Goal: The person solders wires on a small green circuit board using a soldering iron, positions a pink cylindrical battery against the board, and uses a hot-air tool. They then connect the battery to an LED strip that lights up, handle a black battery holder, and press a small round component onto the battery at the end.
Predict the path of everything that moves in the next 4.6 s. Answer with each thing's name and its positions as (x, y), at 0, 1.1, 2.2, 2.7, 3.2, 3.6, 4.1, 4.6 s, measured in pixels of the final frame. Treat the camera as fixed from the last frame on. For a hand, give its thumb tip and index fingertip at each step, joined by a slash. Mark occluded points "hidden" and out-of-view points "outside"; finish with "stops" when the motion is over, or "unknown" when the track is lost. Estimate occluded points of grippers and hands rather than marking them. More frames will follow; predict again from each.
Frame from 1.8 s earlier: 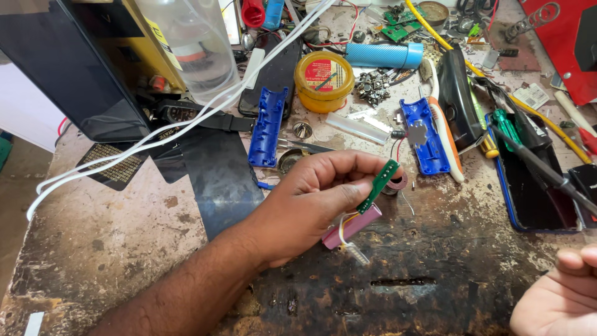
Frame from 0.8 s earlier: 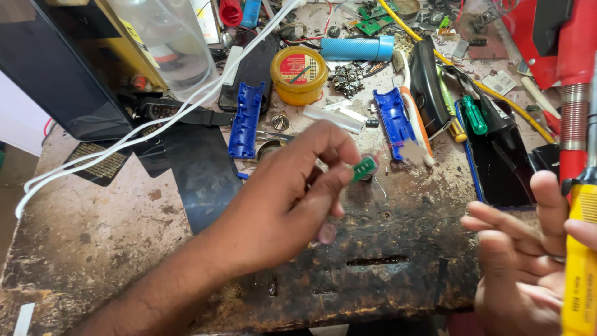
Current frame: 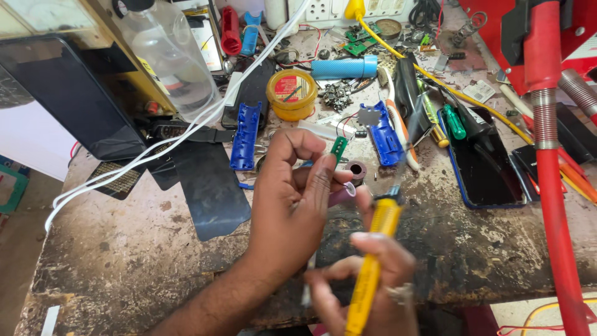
green circuit board wired to pink battery and LEDs: (337, 151) (339, 195) (325, 195) stops
yellow-handled soldering iron: (378, 243) (489, 202) (491, 239) (493, 207) (483, 221) (481, 239) (479, 261) (478, 257)
left hand: (333, 162)/(324, 153) (311, 169)/(308, 165) (242, 137)/(244, 128) (334, 170)/(347, 151) (246, 142)/(241, 134) (242, 146)/(247, 142) (257, 148)/(256, 149) (259, 151)/(254, 149)
right hand: (309, 265)/(362, 243) (424, 209)/(469, 184) (449, 215)/(479, 204) (449, 213)/(470, 213) (444, 215)/(468, 206) (441, 218)/(466, 199) (446, 220)/(470, 209) (445, 222)/(468, 205)

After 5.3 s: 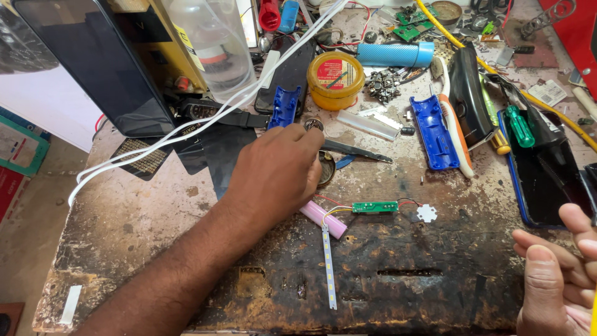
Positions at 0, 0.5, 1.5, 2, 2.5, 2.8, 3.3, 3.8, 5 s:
green circuit board wired to pink battery and LEDs: (374, 207) (374, 207) (374, 207) (374, 207) (374, 207) (368, 214) (378, 225) (394, 207) (398, 225)
yellow-handled soldering iron: (593, 313) outside outside outside (482, 208) (439, 197) (453, 204) (472, 202) (483, 240)
small maroon solder wire spool: hidden hidden hidden hidden (307, 163) (294, 158) (294, 169) (317, 210) hidden
left hand: (315, 162)/(310, 150) (317, 164)/(313, 153) (316, 154)/(311, 145) (339, 159)/(332, 147) (320, 158)/(313, 148) (310, 156)/(302, 142) (313, 164)/(305, 148) (348, 210)/(341, 199) (387, 234)/(382, 222)
right hand: (541, 257)/(578, 245) (544, 259)/(581, 250) (554, 263)/(573, 258) (532, 246)/(577, 226) (409, 250)/(458, 221) (392, 241)/(421, 213) (399, 246)/(422, 214) (403, 235)/(449, 202) (426, 261)/(462, 246)

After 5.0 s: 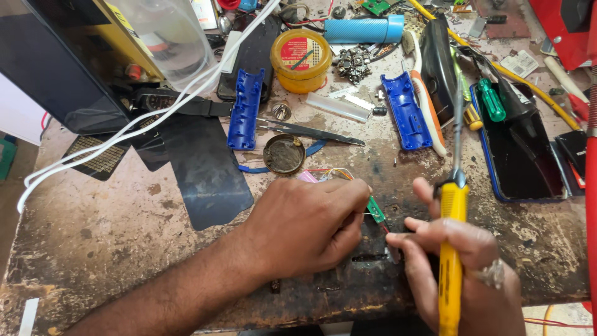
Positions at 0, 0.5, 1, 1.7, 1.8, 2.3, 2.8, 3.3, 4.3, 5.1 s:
green circuit board wired to pink battery and LEDs: (374, 208) (356, 202) (354, 200) (354, 200) (354, 201) (354, 202) (356, 206) (355, 205) (339, 177) (352, 208)
yellow-handled soldering iron: (452, 219) (423, 206) (573, 222) (544, 258) (543, 258) (535, 253) (533, 254) (537, 254) stops
left hand: (355, 221)/(348, 208) (348, 216)/(341, 200) (350, 215)/(345, 197) (347, 216)/(336, 203) (347, 215)/(336, 202) (346, 216)/(336, 202) (347, 219)/(336, 204) (347, 215)/(336, 204) (342, 228)/(333, 211) (342, 221)/(332, 206)
right hand: (398, 245)/(431, 228) (375, 226)/(405, 209) outside/(566, 244) (574, 277)/(542, 266) (572, 278)/(536, 269) (564, 263)/(525, 267) (563, 260)/(527, 262) (565, 267)/(528, 266) (562, 274)/(526, 272) (564, 270)/(531, 270)

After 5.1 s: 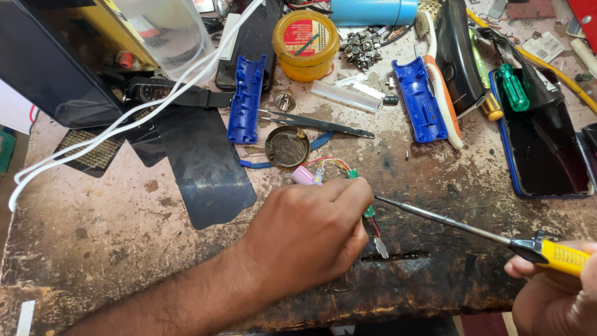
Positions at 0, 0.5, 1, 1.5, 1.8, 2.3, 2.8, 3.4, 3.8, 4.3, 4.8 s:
green circuit board wired to pink battery and LEDs: (368, 209) (354, 176) (353, 175) (354, 176) (368, 211) (366, 213) (352, 177) stops
yellow-handled soldering iron: (562, 258) (560, 259) (559, 257) (558, 258) (559, 260) (561, 273) (558, 270) (561, 252) (557, 237) (564, 233) (558, 230)
right hand: (590, 270)/(553, 269) (589, 272)/(549, 272) (591, 270)/(556, 268) (587, 270)/(553, 268) (589, 275)/(548, 273) outside/(549, 285) (593, 282)/(545, 283) (592, 267)/(556, 263) (584, 248)/(552, 254) (596, 247)/(563, 245) (589, 245)/(564, 236)

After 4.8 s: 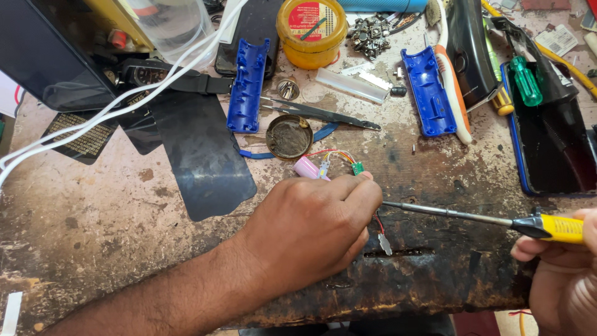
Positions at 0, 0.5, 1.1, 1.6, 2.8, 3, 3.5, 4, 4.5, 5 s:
green circuit board wired to pink battery and LEDs: (358, 169) (358, 170) (358, 170) (358, 169) (359, 168) (359, 168) (358, 168) (377, 208) (380, 193) (380, 193)
yellow-handled soldering iron: (562, 229) (558, 224) (563, 219) (559, 220) (559, 217) (558, 217) (559, 217) (592, 225) outside outside
small maroon solder wire spool: hidden hidden hidden hidden hidden hidden hidden hidden (386, 95) (394, 104)
left hand: (362, 225)/(354, 211) (362, 224)/(353, 212) (362, 226)/(356, 212) (361, 226)/(352, 210) (363, 222)/(357, 210) (363, 222)/(357, 210) (363, 221)/(355, 209) (378, 218)/(370, 195) (406, 111)/(415, 65) (375, 181)/(397, 162)
right hand: (592, 244)/(567, 235) (588, 233)/(560, 234) (594, 232)/(567, 230) (591, 225)/(561, 230) (593, 225)/(562, 227) (591, 222)/(560, 227) (595, 226)/(565, 226) outside/(586, 238) outside outside

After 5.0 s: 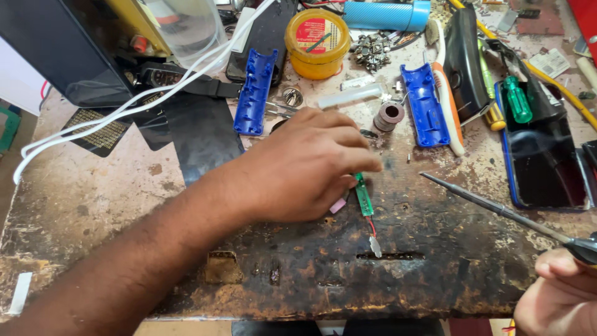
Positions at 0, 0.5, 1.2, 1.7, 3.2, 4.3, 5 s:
green circuit board wired to pink battery and LEDs: (363, 195) (358, 178) (351, 172) (347, 153) stops
yellow-handled soldering iron: (588, 250) (587, 251) (531, 295) (527, 267) (493, 249) stops
left hand: (357, 184)/(378, 167) (338, 182)/(333, 171) (336, 177)/(328, 171) (336, 162)/(323, 156) (333, 163)/(322, 160) stops
right hand: outside/(585, 264) outside/(584, 266) (572, 290)/(569, 279) (527, 278)/(552, 276) (488, 260)/(521, 260) stops

